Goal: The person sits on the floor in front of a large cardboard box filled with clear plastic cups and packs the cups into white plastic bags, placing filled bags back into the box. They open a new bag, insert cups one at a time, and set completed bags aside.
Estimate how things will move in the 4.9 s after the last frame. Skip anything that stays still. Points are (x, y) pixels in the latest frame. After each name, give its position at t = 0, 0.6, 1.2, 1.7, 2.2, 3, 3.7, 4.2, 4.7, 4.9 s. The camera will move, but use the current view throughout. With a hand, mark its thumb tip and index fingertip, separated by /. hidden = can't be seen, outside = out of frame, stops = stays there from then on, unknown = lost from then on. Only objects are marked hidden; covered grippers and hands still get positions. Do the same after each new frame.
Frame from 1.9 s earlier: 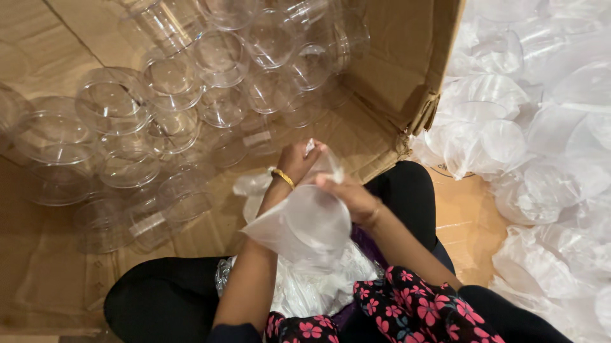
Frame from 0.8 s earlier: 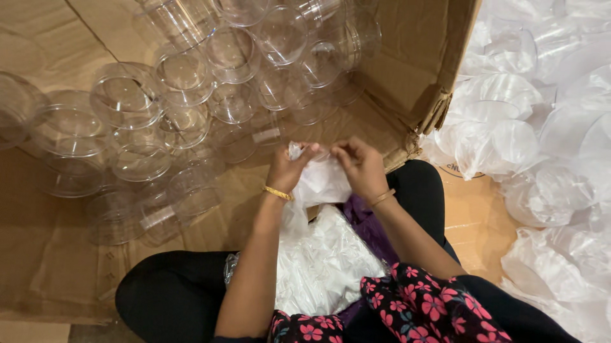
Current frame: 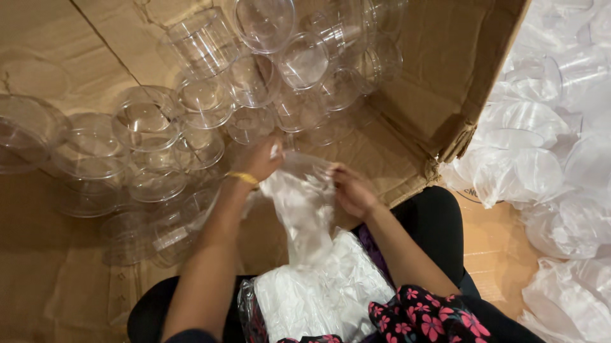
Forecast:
bunch of white plastic bags: (282, 189) (250, 220) (247, 222) (264, 189) (328, 211) (294, 226) (289, 234) (291, 242) (267, 243) (251, 242)
clear plastic cup: hidden (314, 186) (312, 184) (332, 236) hidden hidden hidden hidden hidden hidden
thin white plastic bag: (307, 200) (315, 210) (310, 196) (332, 223) hidden hidden hidden hidden hidden hidden
thin white plastic bag: hidden hidden hidden hidden hidden (294, 153) (296, 178) (280, 185) (294, 172) (277, 164)
left hand: (285, 154)/(280, 148) (290, 185)/(292, 173) (291, 173)/(287, 177) (328, 157)/(322, 156) (325, 164)/(322, 156) (275, 188)/(280, 177) (284, 193)/(282, 186) (283, 201)/(281, 185) (257, 193)/(258, 188) (257, 196)/(256, 189)
right hand: (329, 170)/(325, 168) (340, 194)/(340, 179) (333, 173)/(332, 168) (351, 202)/(337, 212) (609, 109)/(593, 94) (312, 188)/(312, 177) (312, 195)/(312, 183) (310, 195)/(308, 184) (337, 171)/(333, 183) (333, 157)/(321, 164)

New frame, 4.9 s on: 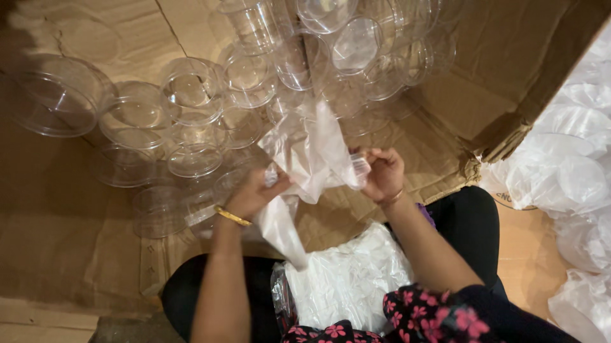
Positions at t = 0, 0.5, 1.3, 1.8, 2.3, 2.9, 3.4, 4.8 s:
bunch of white plastic bags: (280, 227) (238, 214) (257, 232) (265, 212) (314, 213) (315, 213) (315, 218) (268, 224)
clear plastic cup: hidden (292, 116) (330, 185) (343, 234) hidden hidden hidden hidden
thin white plastic bag: (313, 151) (277, 146) (320, 196) (341, 234) hidden hidden hidden hidden
clear plastic cup: hidden hidden (287, 160) (287, 160) (287, 160) (287, 160) (287, 160) (335, 182)
left hand: (289, 181)/(287, 174) (279, 164)/(275, 167) (312, 183)/(307, 177) (333, 167)/(331, 164) (309, 153)/(318, 169) (326, 171)/(319, 175) (316, 164)/(319, 174) (308, 185)/(307, 180)
right hand: (371, 148)/(359, 154) (306, 132)/(303, 128) (349, 171)/(344, 163) (357, 185)/(345, 190) unknown

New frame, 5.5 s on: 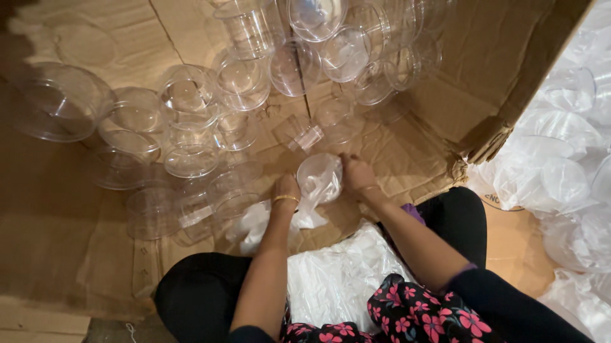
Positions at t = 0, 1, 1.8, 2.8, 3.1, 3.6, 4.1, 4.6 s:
bunch of white plastic bags: (258, 222) (338, 205) (327, 205) (305, 211) (307, 214) (292, 185) (248, 197) (264, 218)
clear plastic cup: (299, 134) (299, 134) (299, 134) (299, 134) (299, 134) (309, 155) (317, 172) (324, 187)
thin white plastic bag: hidden hidden (345, 193) (343, 206) (338, 205) (353, 135) (315, 174) (314, 198)
left hand: (296, 171)/(295, 174) (345, 142)/(347, 156) (334, 148)/(338, 159) (326, 167)/(320, 168) (300, 161)/(306, 171) (303, 143)/(296, 138) (301, 137)/(294, 136) (297, 175)/(296, 176)
right hand: (344, 160)/(343, 155) outside (353, 185)/(357, 177) (360, 158)/(343, 155) (355, 181)/(355, 188) (376, 152)/(369, 138) (335, 159)/(338, 148) (337, 172)/(340, 168)

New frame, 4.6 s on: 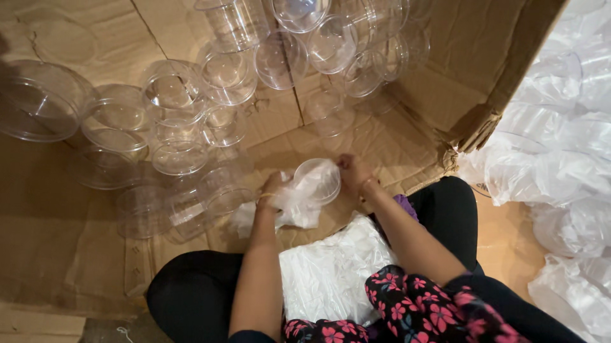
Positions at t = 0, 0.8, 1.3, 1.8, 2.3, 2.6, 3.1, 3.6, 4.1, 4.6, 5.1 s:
bunch of white plastic bags: (258, 214) (330, 190) (342, 187) (339, 198) (316, 205) (316, 204) (312, 213) (268, 217) (270, 222) (270, 209) (337, 202)
clear plastic cup: (317, 181) (432, 199) hidden hidden hidden hidden hidden hidden hidden hidden hidden
thin white plastic bag: (307, 192) (426, 190) hidden hidden hidden hidden hidden hidden hidden hidden hidden
clear plastic cup: hidden hidden hidden (310, 146) (310, 146) (310, 146) (310, 146) (310, 146) (325, 179) (339, 187) (544, 163)
thin white plastic bag: hidden hidden hidden (352, 189) (371, 173) (363, 182) (337, 156) (313, 180) (314, 189) (336, 189) (536, 162)
left hand: (290, 170)/(289, 171) (334, 140)/(334, 142) (344, 130)/(351, 147) (342, 156)/(343, 157) (317, 165)/(317, 163) (317, 161)/(321, 161) (286, 164)/(292, 169) (291, 167)/(285, 151) (295, 172)/(295, 176) (314, 156)/(310, 155) (350, 139)/(353, 151)
right hand: (329, 166)/(333, 161) (455, 173)/(442, 169) (391, 170)/(393, 148) (364, 163)/(362, 157) (364, 184)/(360, 176) (365, 169)/(365, 167) (374, 157)/(369, 167) (338, 144)/(333, 139) (341, 162)/(343, 159) (355, 155)/(342, 151) (574, 163)/(568, 142)

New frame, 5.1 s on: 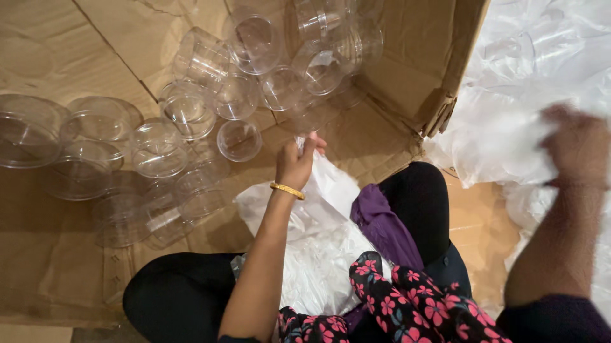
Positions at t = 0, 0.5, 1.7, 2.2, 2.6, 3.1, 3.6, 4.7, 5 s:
bunch of white plastic bags: (310, 195) (316, 189) (293, 199) (251, 172) (252, 199) (244, 219) (255, 214) (341, 182) (338, 175)
clear plastic cup: hidden hidden hidden hidden (304, 144) (295, 159) (294, 160) (551, 105) hidden
thin white plastic bag: hidden hidden (332, 174) (309, 140) (315, 189) (303, 186) (290, 159) (550, 105) hidden
left hand: (316, 133)/(323, 144) (318, 128)/(329, 135) (294, 139)/(292, 151) (295, 119)/(289, 103) (294, 160)/(291, 158) (274, 165)/(268, 153) (271, 166)/(269, 157) (326, 125)/(335, 138) (332, 121)/(340, 137)
right hand: (535, 139)/(529, 119) (334, 159)/(332, 149) (395, 131)/(381, 130) (333, 106)/(326, 91) (341, 164)/(336, 149) (319, 158)/(315, 144) (310, 145)/(310, 143) (575, 117)/(562, 104) (428, 122)/(421, 110)

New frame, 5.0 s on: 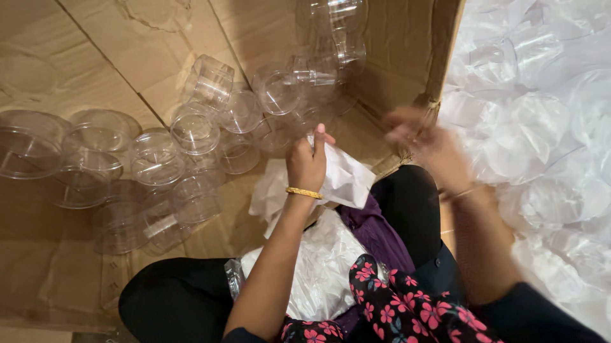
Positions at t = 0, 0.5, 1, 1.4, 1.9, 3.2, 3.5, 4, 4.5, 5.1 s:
bunch of white plastic bags: (329, 179) (324, 191) (304, 203) (260, 178) (261, 197) (324, 189) (333, 189) (324, 195) (309, 213) (255, 197)
clear plastic cup: hidden hidden hidden hidden (326, 172) (469, 141) hidden hidden hidden hidden
thin white plastic bag: hidden (333, 186) (328, 184) (334, 144) (329, 161) (462, 141) hidden hidden hidden hidden
thin white plastic bag: hidden hidden hidden hidden hidden hidden hidden (332, 187) (335, 196) (294, 174)
left hand: (321, 127)/(330, 143) (325, 147)/(322, 160) (286, 154)/(286, 162) (295, 127)/(291, 125) (302, 164)/(297, 158) (311, 147)/(321, 152) (317, 139)/(329, 151) (319, 154)/(323, 159) (287, 163)/(289, 171) (269, 164)/(263, 150)
right hand: (413, 126)/(407, 115) (341, 156)/(343, 156) (387, 148)/(379, 156) (333, 109)/(332, 106) (351, 168)/(348, 158) (519, 130)/(509, 124) (549, 92)/(546, 82) (338, 160)/(340, 158) (390, 155)/(373, 169) (307, 142)/(301, 129)

